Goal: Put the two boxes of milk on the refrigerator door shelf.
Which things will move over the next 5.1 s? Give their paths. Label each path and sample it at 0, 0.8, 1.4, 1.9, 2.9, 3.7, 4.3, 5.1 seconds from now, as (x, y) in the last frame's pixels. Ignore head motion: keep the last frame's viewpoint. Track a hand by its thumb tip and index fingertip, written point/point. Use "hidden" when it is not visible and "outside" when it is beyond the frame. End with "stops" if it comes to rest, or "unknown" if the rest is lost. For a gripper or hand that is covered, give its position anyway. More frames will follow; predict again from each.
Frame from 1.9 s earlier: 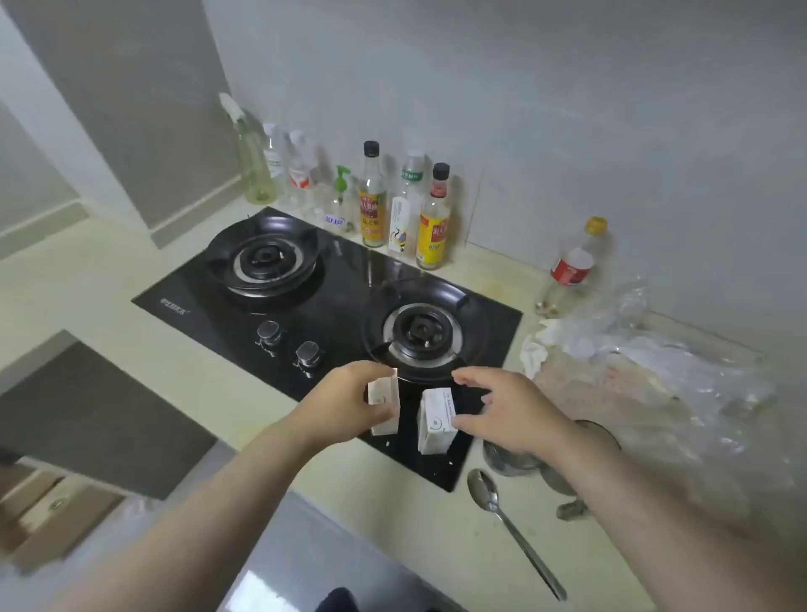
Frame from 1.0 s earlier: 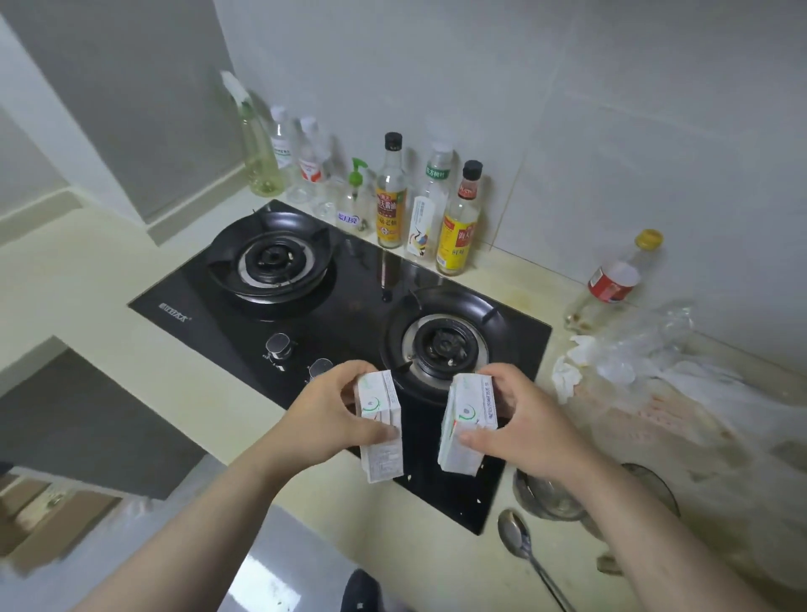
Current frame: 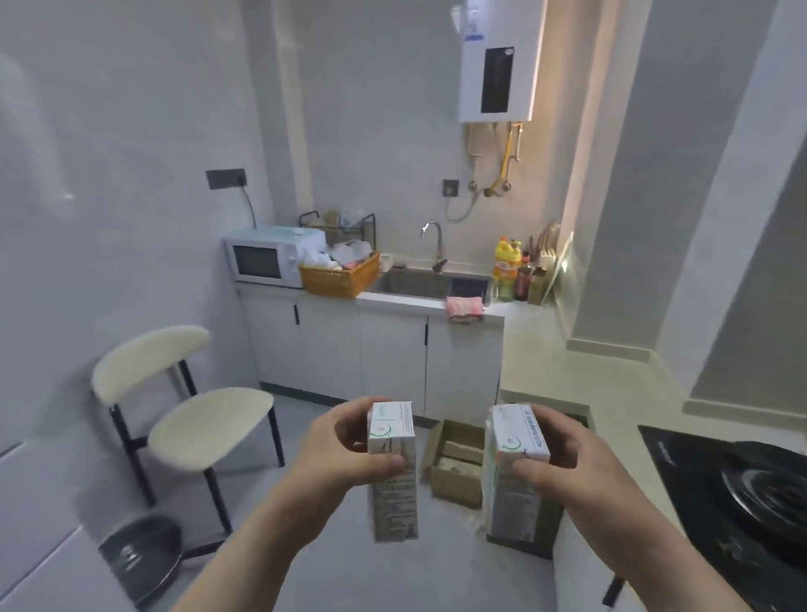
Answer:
small white milk carton: (392, 471) outside outside outside outside outside outside outside
small white milk carton: (513, 473) outside outside outside outside outside (105, 311) (157, 302)
white refrigerator door: hidden outside outside outside outside outside outside (56, 216)
left hand: (403, 469)/(408, 416) outside outside outside outside outside outside outside
right hand: (511, 482)/(501, 419) outside outside outside outside outside (79, 283)/(59, 276) (107, 270)/(145, 256)

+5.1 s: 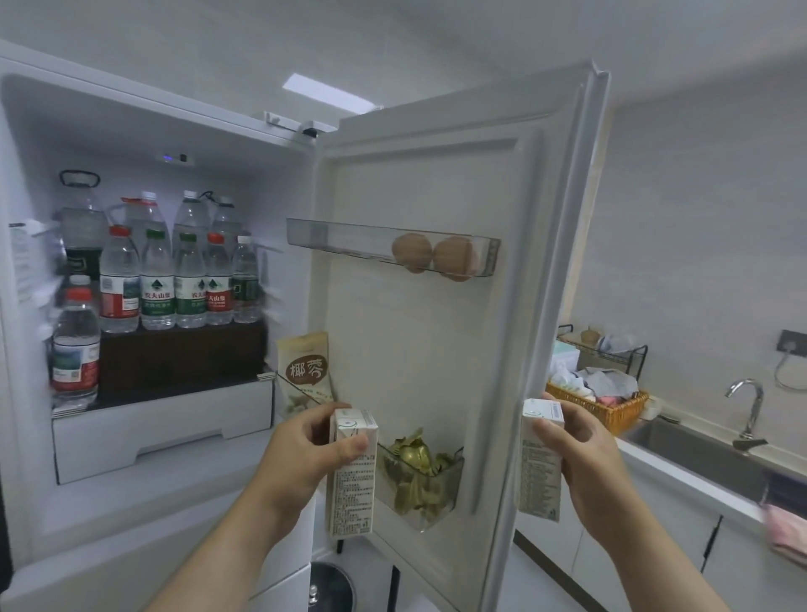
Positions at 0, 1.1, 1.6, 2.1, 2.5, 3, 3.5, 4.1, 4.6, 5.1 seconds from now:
small white milk carton: (352, 473) (318, 345) (309, 342) (310, 354) (314, 363) (310, 372) (309, 368) (321, 381) stops
small white milk carton: (541, 459) (374, 368) (346, 362) (330, 368) (331, 373) (324, 377) (318, 375) (341, 390) stops
left hand: (370, 444)/(366, 413) (318, 350)/(336, 324) (316, 349)/(333, 335) (317, 359)/(338, 347) (317, 368)/(339, 360) (313, 377)/(339, 366) (317, 372)/(337, 358) (327, 385)/(349, 372) (329, 388)/(354, 375) (336, 384)/(358, 372)
right hand: (530, 424)/(531, 396) (375, 362)/(392, 346) (355, 362)/(373, 344) (334, 367)/(358, 357) (334, 374)/(353, 368) (327, 381)/(347, 370) (317, 379)/(345, 371) (345, 394)/(363, 382) stops

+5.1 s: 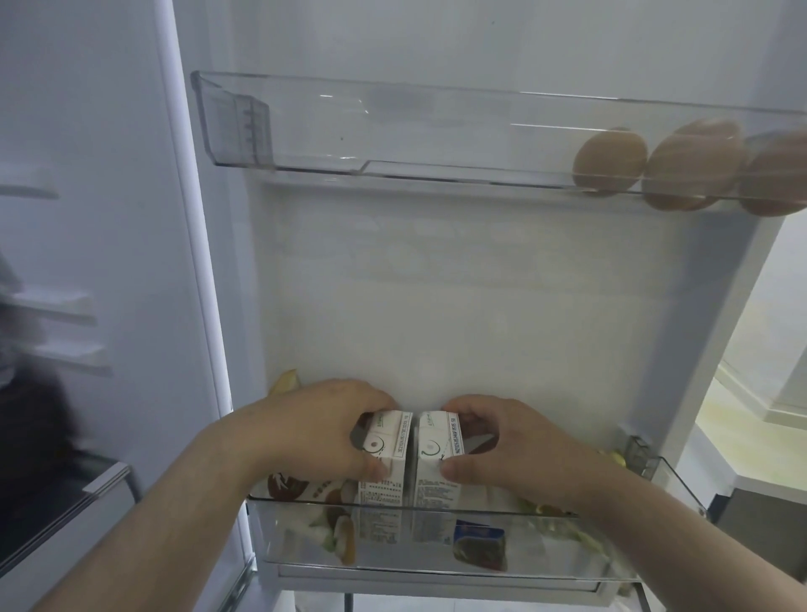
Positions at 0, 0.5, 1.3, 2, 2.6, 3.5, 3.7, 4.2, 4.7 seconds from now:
small white milk carton: (383, 476) (385, 475) (410, 467) (410, 467) (410, 467) (410, 467) hidden hidden hidden
small white milk carton: (436, 477) (438, 476) (468, 468) (468, 468) (468, 468) (468, 468) hidden hidden hidden
white refrigerator door: (485, 278) (485, 278) (485, 278) (485, 278) (485, 278) (563, 328) (589, 357) (565, 508) (70, 608)
left hand: (393, 464)/(403, 417) (397, 464)/(404, 408) (428, 424)/(429, 358) (693, 541)/(624, 462) (744, 521)/(685, 453) outside outside unknown
right hand: (439, 466)/(432, 431) (438, 469)/(433, 410) (551, 420)/(518, 376) (765, 478)/(704, 442) (741, 415)/(718, 380) (773, 398)/outside outside outside unknown

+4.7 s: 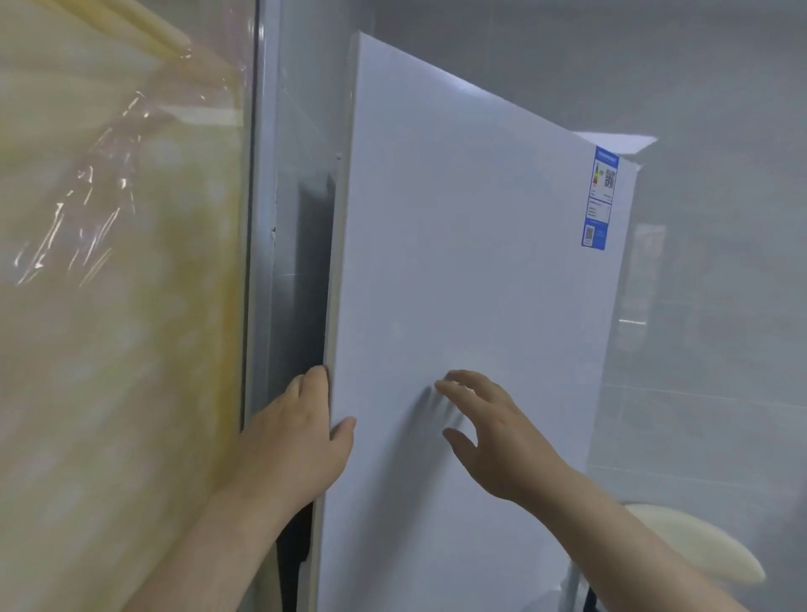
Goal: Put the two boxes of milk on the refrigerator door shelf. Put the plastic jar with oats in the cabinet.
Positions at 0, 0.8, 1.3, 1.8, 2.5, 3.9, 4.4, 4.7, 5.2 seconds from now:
white refrigerator door: (467, 360) (457, 351) (454, 349) (446, 346) (443, 334) hidden hidden hidden hidden
left hand: (353, 406)/(333, 391) (331, 373)/(303, 307) (338, 365)/(325, 311) (348, 357)/(330, 311) (563, 435)/(569, 407) unknown
right hand: (445, 425)/(433, 379) (411, 396)/(410, 348) (414, 395)/(415, 351) (418, 389)/(419, 352) (692, 477)/(669, 453) unknown

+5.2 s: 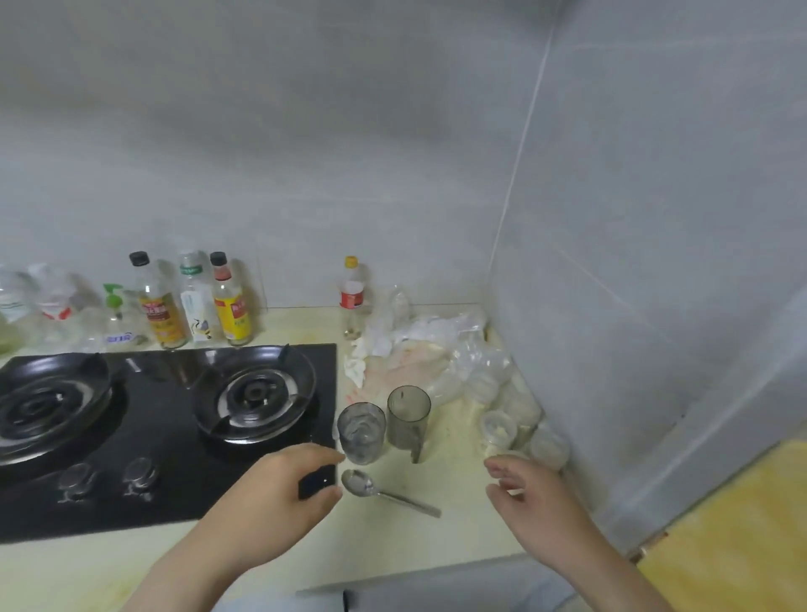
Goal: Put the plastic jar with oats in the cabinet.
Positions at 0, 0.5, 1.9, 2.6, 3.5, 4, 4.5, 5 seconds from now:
clear plastic jar of oats: (496, 433) (496, 433) (498, 419) (498, 296) outside outside outside outside
clear plastic jar of oats: (508, 473) (508, 473) (524, 468) (552, 332) outside outside outside outside
left hand: (341, 489)/(355, 464) (446, 430)/(453, 411) (508, 431)/(505, 404) (512, 297)/(499, 249) outside outside outside outside
right hand: (486, 486)/(478, 462) (535, 458)/(532, 439) (527, 470)/(526, 442) (567, 319)/(566, 280) outside outside outside unknown

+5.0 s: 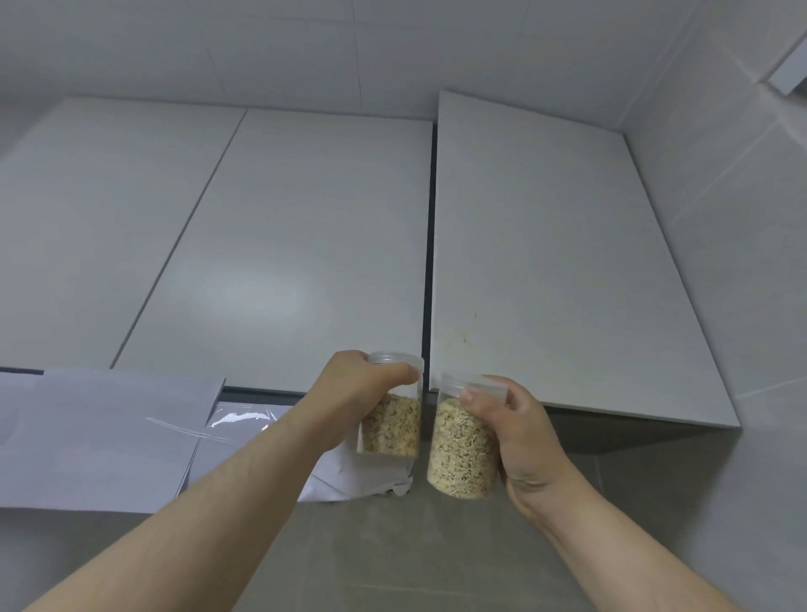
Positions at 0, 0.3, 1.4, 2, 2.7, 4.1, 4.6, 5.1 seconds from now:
clear plastic jar of oats: (391, 406) (417, 374) (660, 327) outside outside (493, 377) (482, 361) (481, 364)
clear plastic jar of oats: (465, 437) (493, 443) outside hidden hidden (604, 377) (558, 366) (532, 367)
white cabinet door: (561, 261) (571, 251) (637, 129) outside outside (774, 224) stops
left hand: (419, 369)/(398, 374) (443, 333)/(429, 341) (722, 262)/(670, 252) unknown
right hand: (458, 402)/(454, 383) (491, 406)/(475, 378) outside/(757, 274) unknown

